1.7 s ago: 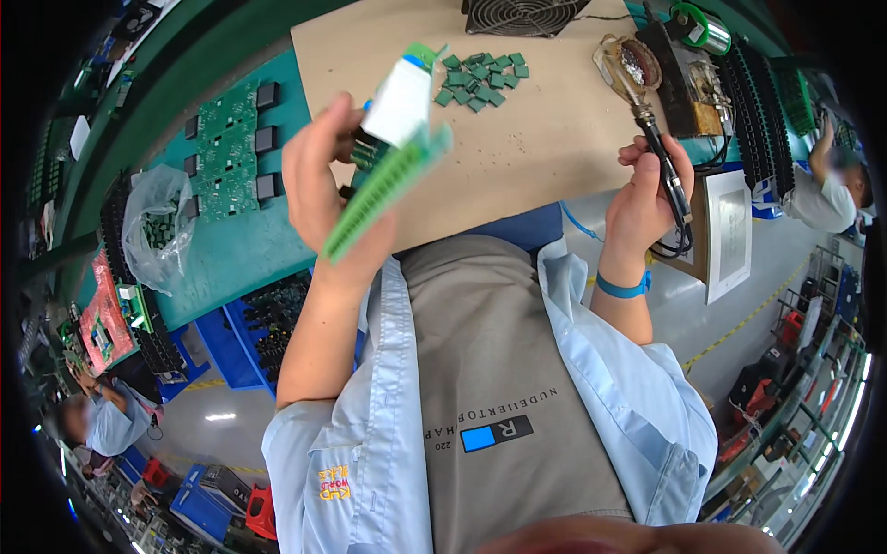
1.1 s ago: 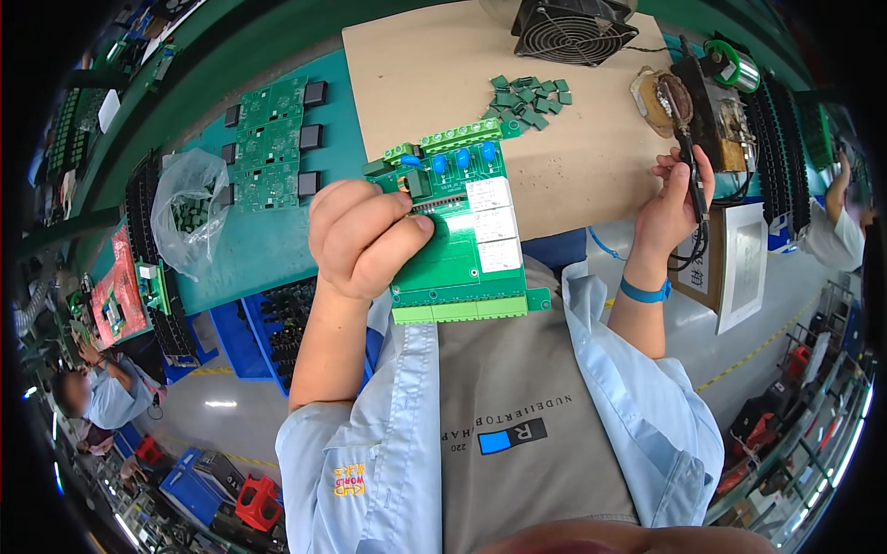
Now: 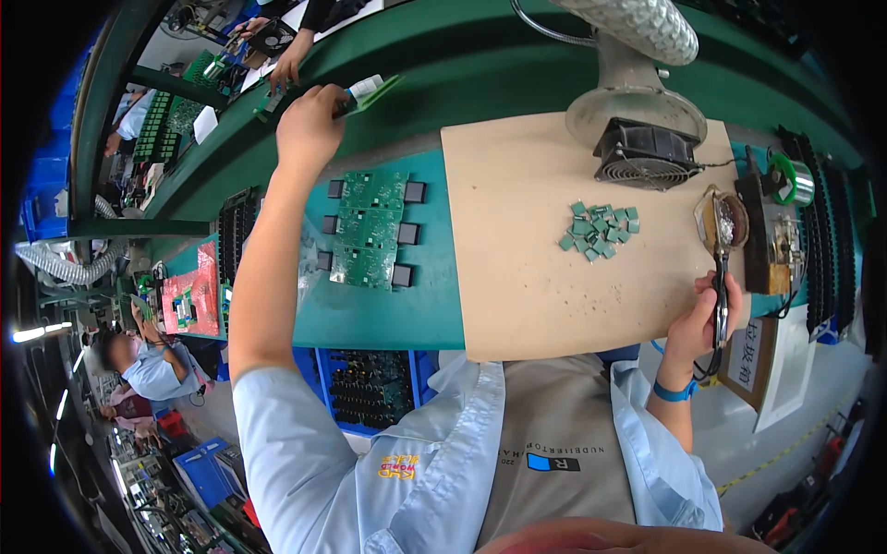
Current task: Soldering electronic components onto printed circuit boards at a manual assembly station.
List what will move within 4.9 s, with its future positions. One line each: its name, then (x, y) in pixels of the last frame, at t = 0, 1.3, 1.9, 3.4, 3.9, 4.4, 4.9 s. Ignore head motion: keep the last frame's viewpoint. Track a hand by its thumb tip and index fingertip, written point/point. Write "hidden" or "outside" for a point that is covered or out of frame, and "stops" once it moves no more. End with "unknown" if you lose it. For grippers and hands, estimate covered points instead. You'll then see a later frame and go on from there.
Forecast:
green circuit board with white relays: (366, 96) (379, 49) hidden hidden hidden hidden hidden
green circuit board with white relays: hidden (288, 127) (280, 115) (485, 185) stops
black soldering iron: (721, 274) (720, 283) (703, 292) (704, 286) (705, 293) (714, 291) (711, 287)
pile of small green components: (599, 230) (599, 230) (599, 230) (623, 245) (630, 259) (648, 276) (638, 276)
left hand: (331, 120)/(339, 102) (290, 139)/(282, 127) (258, 133)/(265, 115) (630, 261)/(646, 233) (629, 264)/(631, 217) (630, 281)/(643, 239) (294, 284)/(291, 276)
right hand: (710, 292)/(726, 273) (711, 299)/(726, 282) (692, 285)/(706, 269) (688, 276)/(694, 267) (692, 280)/(698, 270) stops

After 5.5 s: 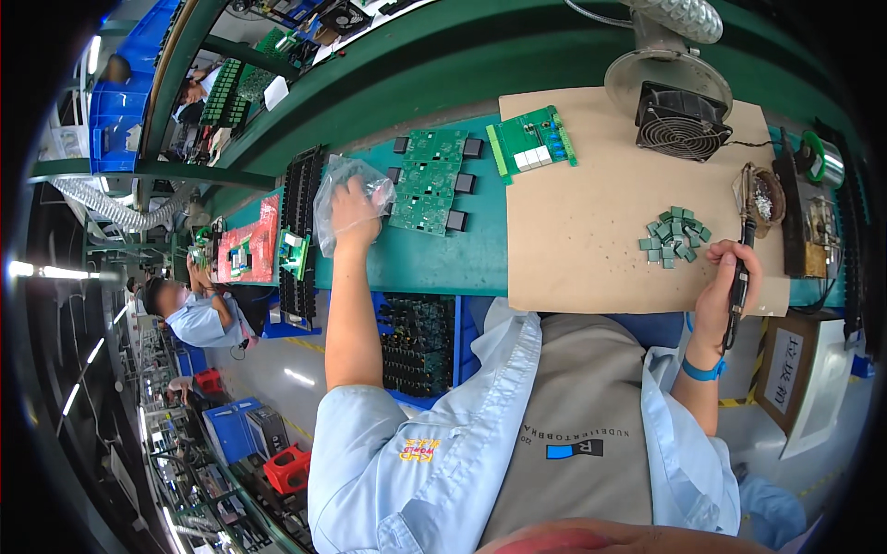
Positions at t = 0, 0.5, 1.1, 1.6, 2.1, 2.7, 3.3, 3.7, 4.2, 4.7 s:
black soldering iron: (743, 258) (740, 262) (738, 263) (739, 256) (741, 258) (738, 259) (721, 258) (734, 260) (736, 276) (731, 272)
handful of small green components: hidden hidden hidden hidden (331, 240) (531, 244) (601, 225) (647, 212) (614, 218) (614, 218)
left hand: (378, 191)/(357, 180) (369, 191)/(354, 186) (371, 199)/(360, 197) (356, 186)/(346, 194) (320, 209)/(329, 207) (546, 203)/(554, 201) (636, 220)/(641, 218) (648, 222)/(660, 224) (697, 281)/(714, 277) (685, 284)/(698, 284)
right hand: (728, 256)/(732, 244) (724, 259)/(729, 250) (722, 260)/(727, 250) (721, 256)/(726, 246) (722, 259)/(726, 249) (724, 250)/(739, 228) (706, 254)/(711, 237) (710, 256)/(717, 244) (706, 287)/(733, 275) (692, 294)/(727, 275)

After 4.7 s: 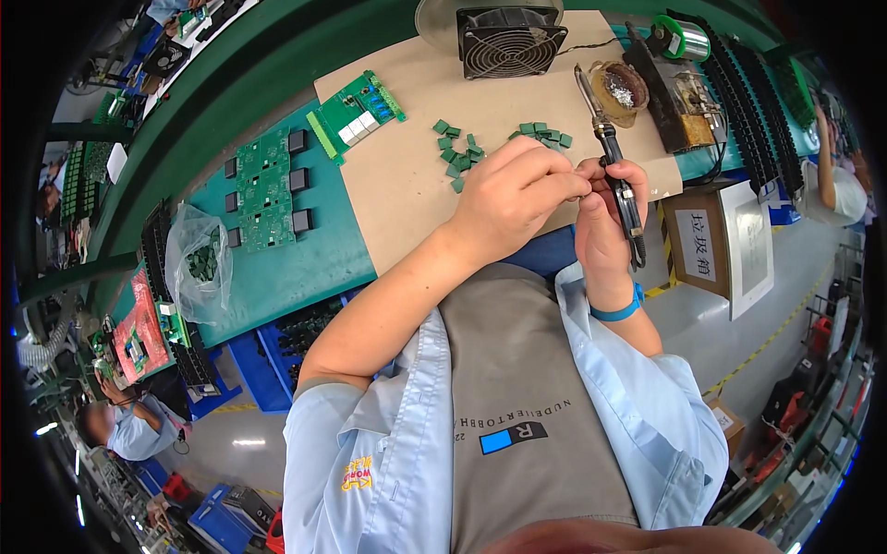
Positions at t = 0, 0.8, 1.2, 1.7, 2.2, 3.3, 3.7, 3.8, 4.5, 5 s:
green circuit board with white relays: (356, 115) (360, 108) (316, 105) (268, 150) (381, 196) (450, 204) (477, 217) (484, 212) (502, 197) (505, 196)
black soldering iron: (614, 163) (635, 178) (637, 177) (633, 175) (634, 174) (619, 177) (614, 181) (613, 180) (574, 191) (569, 191)
small green square component: hidden (600, 184) (597, 183) (595, 183) (590, 172) (571, 174) (568, 182) (565, 185) (523, 196) (519, 195)
left hand: (566, 191)/(580, 185) (361, 138)/(351, 109) (332, 146)/(330, 115) (269, 173)/(256, 140) (368, 202)/(349, 217) (423, 210)/(424, 210) (448, 227)/(457, 221) (455, 226)/(465, 220) (476, 210)/(486, 209) (478, 207)/(490, 208)
right hand: (578, 200)/(609, 167) (595, 195)/(623, 175) (598, 191)/(625, 173) (596, 191)/(623, 171) (597, 190)/(630, 161) (572, 190)/(602, 165) (572, 193)/(599, 163) (568, 195)/(597, 163) (535, 208)/(551, 184) (533, 207)/(544, 177)

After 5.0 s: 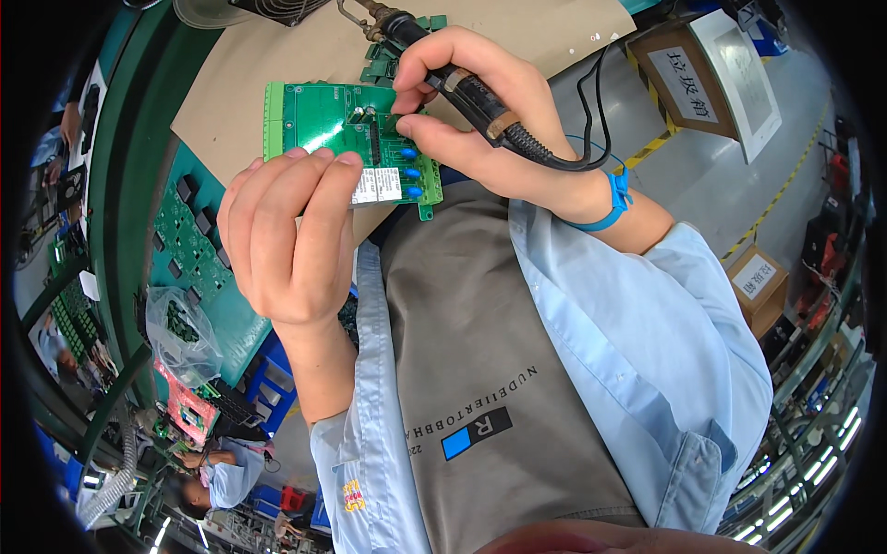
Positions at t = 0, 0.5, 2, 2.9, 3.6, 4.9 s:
green circuit board with white relays: (352, 145) (352, 143) (373, 162) (401, 170) (407, 189) (316, 176)
black soldering iron: (455, 83) (457, 82) (507, 60) (489, 70) (497, 81) (440, 148)
left hand: (345, 166)/(349, 166) (327, 174)/(346, 164) (362, 167)/(356, 186) (388, 201)/(366, 164) (409, 215)/(396, 177) (304, 180)/(296, 156)
right hand: (420, 125)/(406, 86) (425, 127)/(410, 90) (468, 100)/(470, 56) (471, 153)/(485, 94) (453, 155)/(454, 66) (450, 202)/(447, 151)

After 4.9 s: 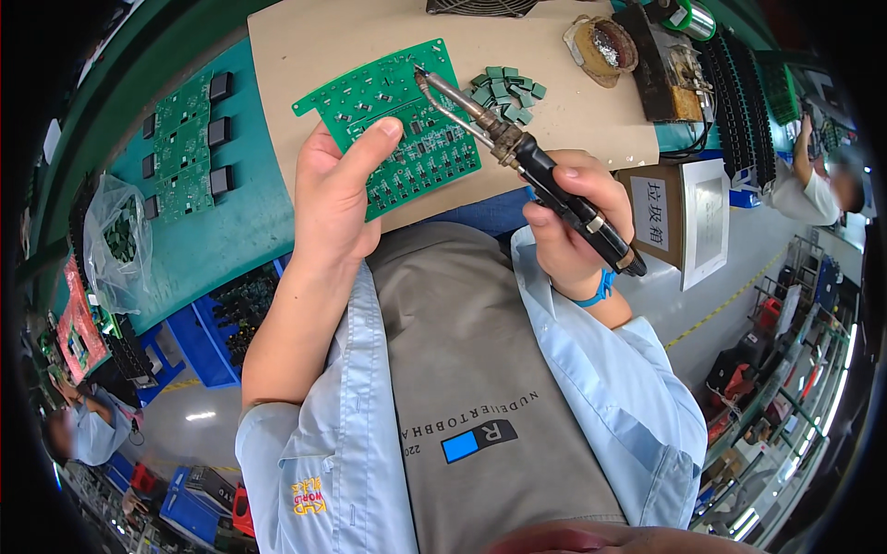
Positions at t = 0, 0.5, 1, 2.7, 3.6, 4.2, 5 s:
green circuit board with white relays: (399, 132) (393, 129) (395, 131) (392, 128) (420, 179) (385, 164) (194, 124)
black soldering iron: (538, 166) (531, 166) (525, 166) (524, 175) (645, 137) (638, 129) (634, 121)
small green square component: hidden hidden hidden hidden (441, 165) (418, 147) hidden
left hand: (389, 128)/(390, 104) (391, 127)/(395, 102) (394, 128)/(398, 103) (385, 124)/(395, 102) (399, 183)/(412, 163) (368, 185)/(378, 169) (213, 157)/(191, 115)

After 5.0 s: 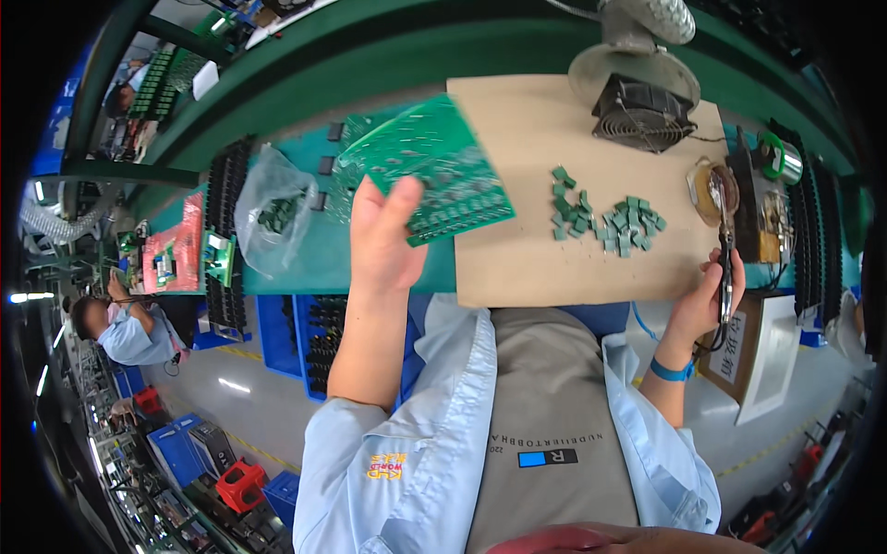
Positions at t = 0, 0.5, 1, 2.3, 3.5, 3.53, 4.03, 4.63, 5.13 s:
green circuit board with white relays: (432, 169) (337, 113) (348, 35) (379, 20) stops
green circuit board with white relays: (218, 256) (218, 256) (218, 256) (194, 232) (347, 265) (354, 265) (428, 229) (497, 200) (505, 210)
black soldering iron: (725, 256) (721, 239) (721, 242) (714, 257) (669, 240) (668, 240) (667, 242) (707, 277) (713, 275)
left hand: (425, 197)/(412, 153) (326, 131)/(320, 104) (348, 47)/(343, 34) (216, 240)/(190, 210) (367, 198)/(387, 166) (369, 198)/(390, 166) (421, 195)/(473, 155) (494, 175)/(543, 146) (512, 177)/(573, 165)
right hand: (715, 268)/(731, 252) (709, 253)/(725, 235) (711, 255)/(725, 240) (707, 250)/(717, 234) (645, 250)/(656, 241) (644, 251)/(655, 243) (644, 253)/(653, 247) (678, 257)/(700, 252) (676, 264)/(705, 258)

